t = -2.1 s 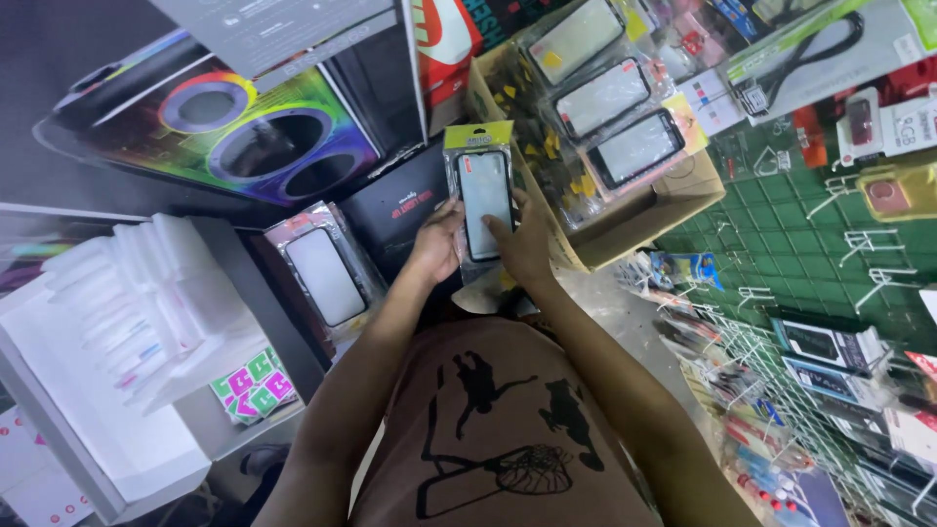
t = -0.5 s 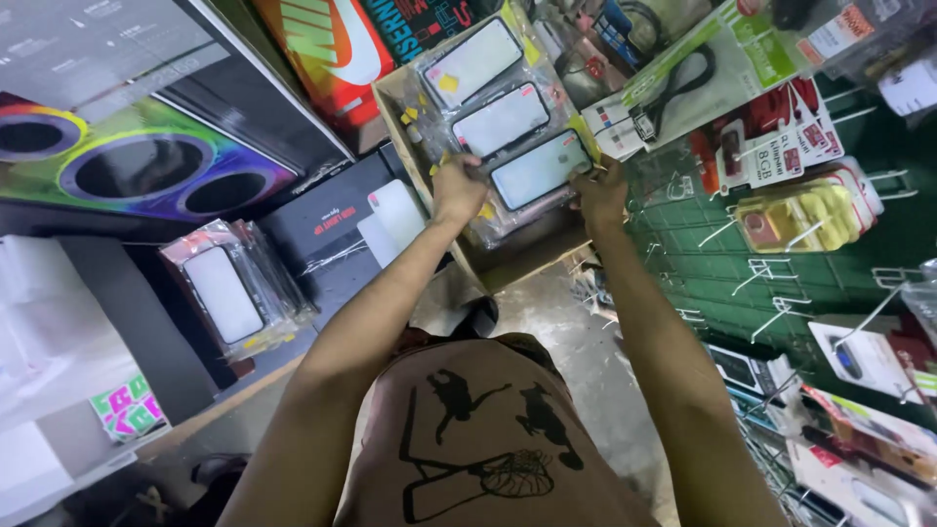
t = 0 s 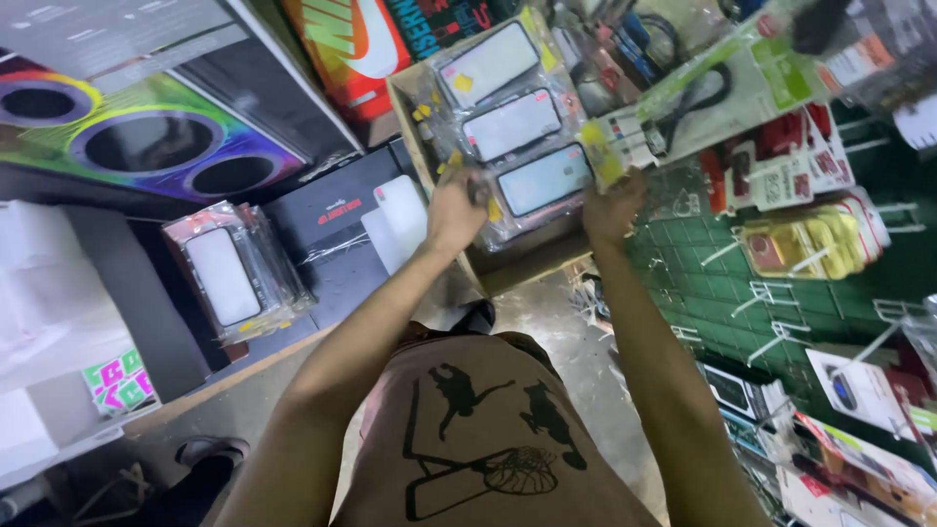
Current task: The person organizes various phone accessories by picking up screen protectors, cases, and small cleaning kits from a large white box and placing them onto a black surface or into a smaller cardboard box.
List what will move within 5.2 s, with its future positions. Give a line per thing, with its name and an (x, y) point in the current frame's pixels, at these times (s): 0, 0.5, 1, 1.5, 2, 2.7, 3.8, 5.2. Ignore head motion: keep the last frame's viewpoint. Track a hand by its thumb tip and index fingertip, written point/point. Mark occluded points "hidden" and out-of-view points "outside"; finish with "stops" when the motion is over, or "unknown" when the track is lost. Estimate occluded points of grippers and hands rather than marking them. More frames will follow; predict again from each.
phone case in yellow-header bag: (543, 179) (549, 204) stops
left hand: (480, 191)/(475, 176) (304, 274)/(303, 265) (188, 336)/(133, 328) (164, 340)/(123, 328) (189, 340)/(136, 315) (197, 341)/(142, 314) (203, 343)/(142, 318) (203, 350)/(146, 320)
right hand: (586, 181)/(630, 163) (456, 202)/(459, 192) (239, 308)/(233, 298) (231, 319)/(234, 305) (188, 312)/(182, 275) (157, 314)/(150, 255) (163, 316)/(146, 262) (157, 327)/(156, 293)

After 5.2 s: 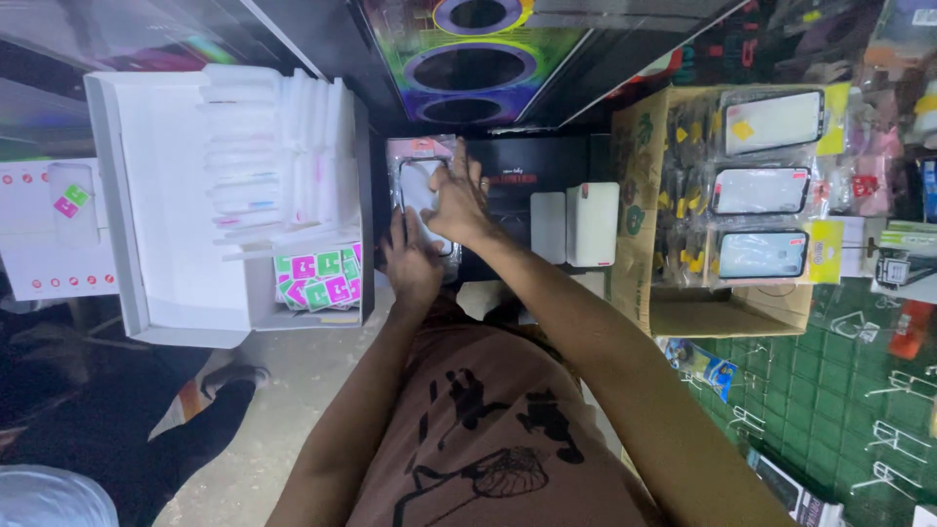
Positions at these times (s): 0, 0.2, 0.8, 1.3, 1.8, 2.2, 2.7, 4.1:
white phone-shaped protector sheet: (420, 198) (423, 199) (435, 229) (467, 187) (510, 228) (534, 233) (568, 248) (579, 229)
left hand: (440, 257)/(409, 208) (441, 253)/(410, 212) (428, 254)/(397, 214) (433, 262)/(397, 219) (493, 234)/(486, 216) (528, 246)/(522, 239) (558, 246)/(554, 248) (582, 211)/(571, 177)
right hand: (425, 220)/(436, 188) (430, 228)/(431, 202) (447, 227)/(451, 215) (483, 190)/(488, 176) (523, 216)/(519, 202) (564, 279)/(562, 273) (577, 283)/(574, 286) (579, 278)/(575, 278)

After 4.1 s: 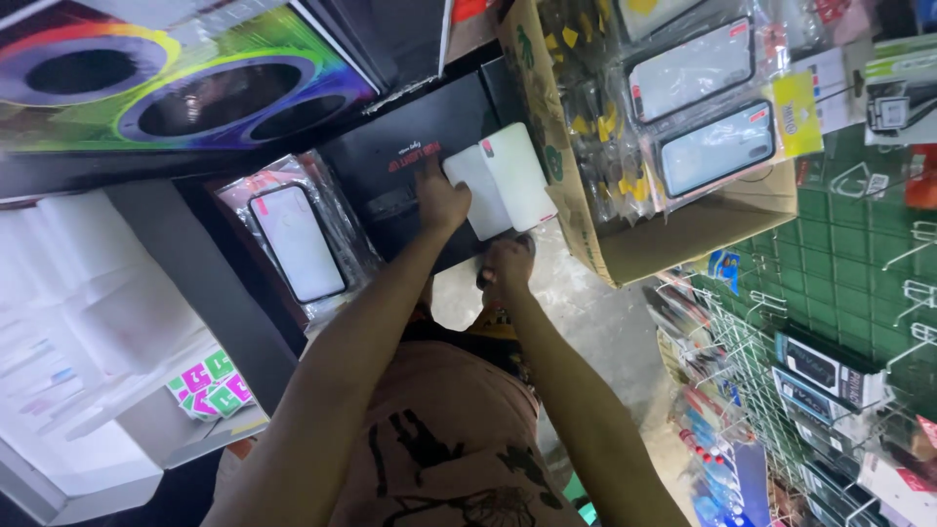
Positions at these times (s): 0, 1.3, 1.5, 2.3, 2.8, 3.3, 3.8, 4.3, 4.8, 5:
phone case in clear bag: (297, 242) (303, 198) (349, 194) (412, 210) (431, 210) (513, 254) (636, 147) outside outside outside
white phone-shaped protector sheet: (477, 192) (470, 171) stops
left hand: (459, 181)/(432, 144) (263, 269)/(242, 242) (263, 263)/(221, 238) (386, 225)/(385, 206) (406, 208)/(417, 196) (528, 242)/(531, 235) (602, 196)/(587, 160) outside (678, 8)/outside (673, 9)/outside
right hand: (501, 243)/(498, 243) (324, 209)/(328, 194) (347, 208)/(346, 194) (414, 246)/(419, 233) (457, 244)/(460, 237) (575, 252)/(569, 228) (732, 152)/(757, 123) outside outside outside

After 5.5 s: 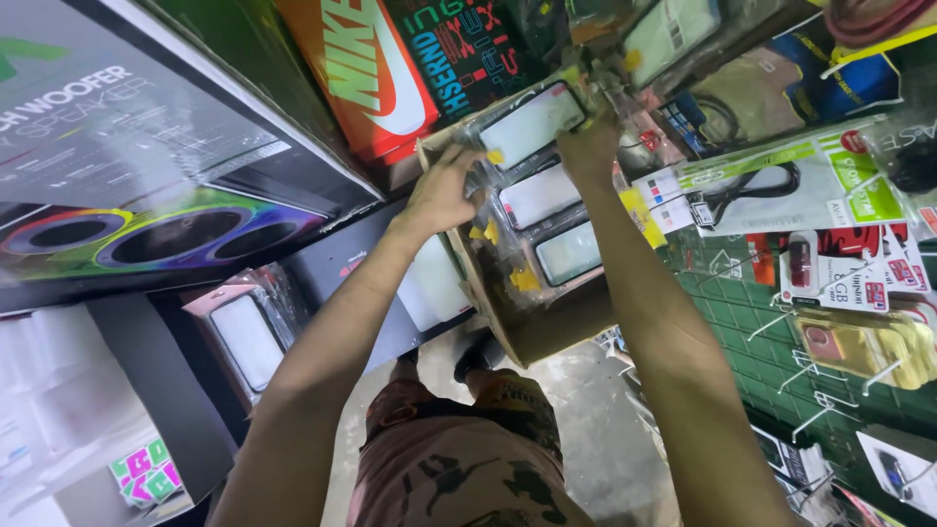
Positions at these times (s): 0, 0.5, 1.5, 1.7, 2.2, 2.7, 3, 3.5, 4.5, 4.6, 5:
phone case in clear bag: (531, 126) (510, 124) stops
white phone-shaped protector sheet: (249, 340) (249, 340) (249, 340) (249, 340) (249, 340) (213, 322) (197, 294) (298, 324) (422, 279) stops
left hand: (482, 196)/(483, 155) (434, 208)/(427, 171) (231, 419)/(196, 399) (233, 428)/(195, 412) (236, 432)/(203, 406) (241, 435)/(200, 404) (243, 431)/(209, 403) (272, 365)/(276, 358) (386, 276)/(370, 271) (388, 270)/(378, 257) (396, 261)/(383, 237)
right hand: (563, 131)/(591, 95) (576, 156)/(598, 131) (256, 374)/(250, 357) (217, 389)/(202, 370) (221, 397)/(190, 362) (176, 371)/(171, 362) (170, 355)/(165, 348) (295, 358)/(299, 339) (431, 310)/(431, 310) (439, 311)/(440, 306) (438, 309)/(440, 301)

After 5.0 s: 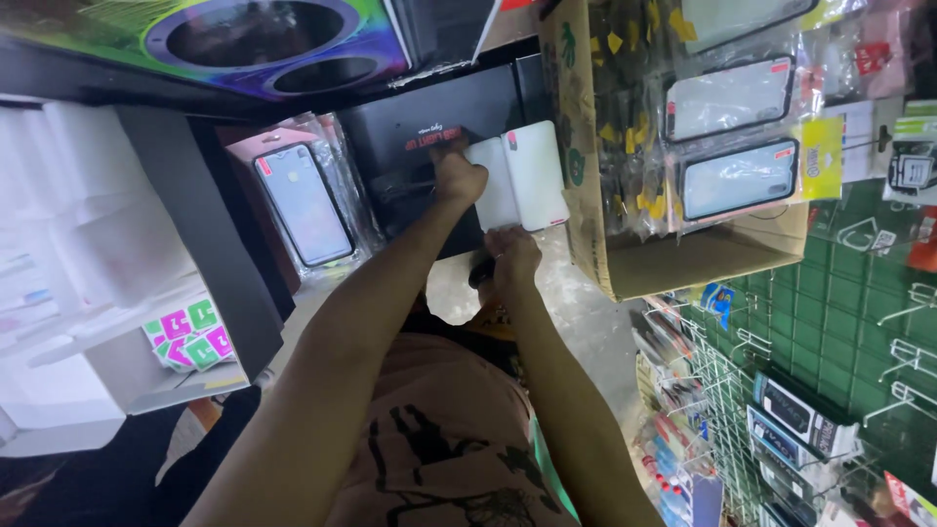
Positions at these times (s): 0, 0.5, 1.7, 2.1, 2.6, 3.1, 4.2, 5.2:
phone case in pink-header bag: (303, 203) (303, 203) (303, 203) (306, 198) (364, 171) (405, 201) (573, 203) (718, 77)
white phone-shaped protector sheet: (493, 184) (497, 178) (475, 169) stops
left hand: (474, 164)/(463, 129) (486, 175)/(464, 135) (305, 305)/(274, 273) (315, 309)/(297, 278) (279, 272)/(232, 248) (350, 227)/(362, 204) (536, 241)/(543, 228) (731, 101)/(686, 58)
right hand: (509, 231)/(510, 222) (503, 224)/(504, 225) (320, 215)/(325, 211) (298, 220)/(318, 207) (359, 212)/(357, 195) (407, 245)/(418, 249) (655, 207)/(674, 190) (802, 75)/(827, 69)

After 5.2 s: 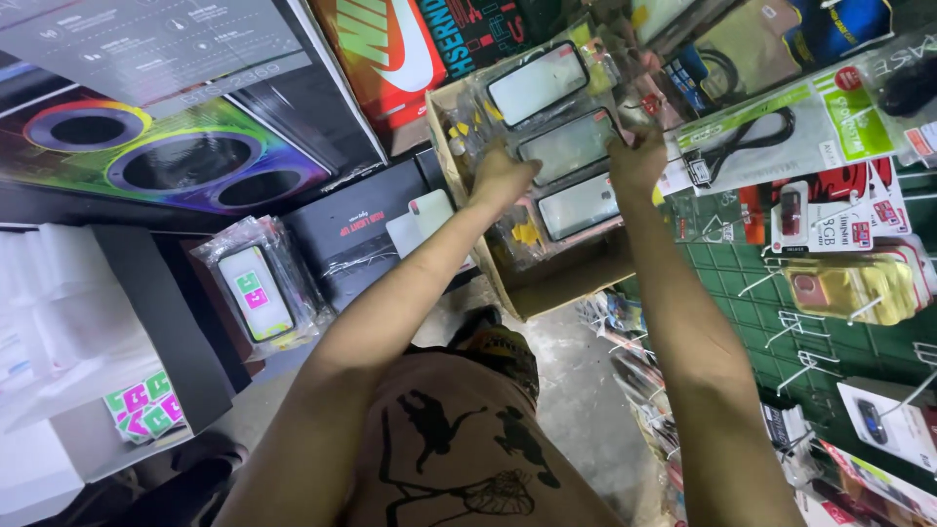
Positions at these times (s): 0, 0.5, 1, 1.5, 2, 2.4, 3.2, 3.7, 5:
green and pink wipe packet: (252, 290) (252, 290) (252, 290) (252, 290) (252, 290) (256, 293) (273, 290) (277, 282) hidden
left hand: (541, 164)/(510, 141) (540, 201)/(556, 145) (512, 233)/(527, 178) (352, 278)/(342, 246) (226, 346)/(199, 327) (208, 337)/(176, 324) (215, 337)/(185, 318) (172, 339)/(179, 330) (199, 376)/(187, 361)
right hand: (611, 137)/(629, 130) (593, 151)/(605, 121) (570, 171)/(580, 144) (428, 231)/(419, 208) (244, 322)/(237, 304) (214, 334)/(185, 297) (227, 322)/(215, 297) (191, 318)/(188, 306) (255, 313)/(259, 304)

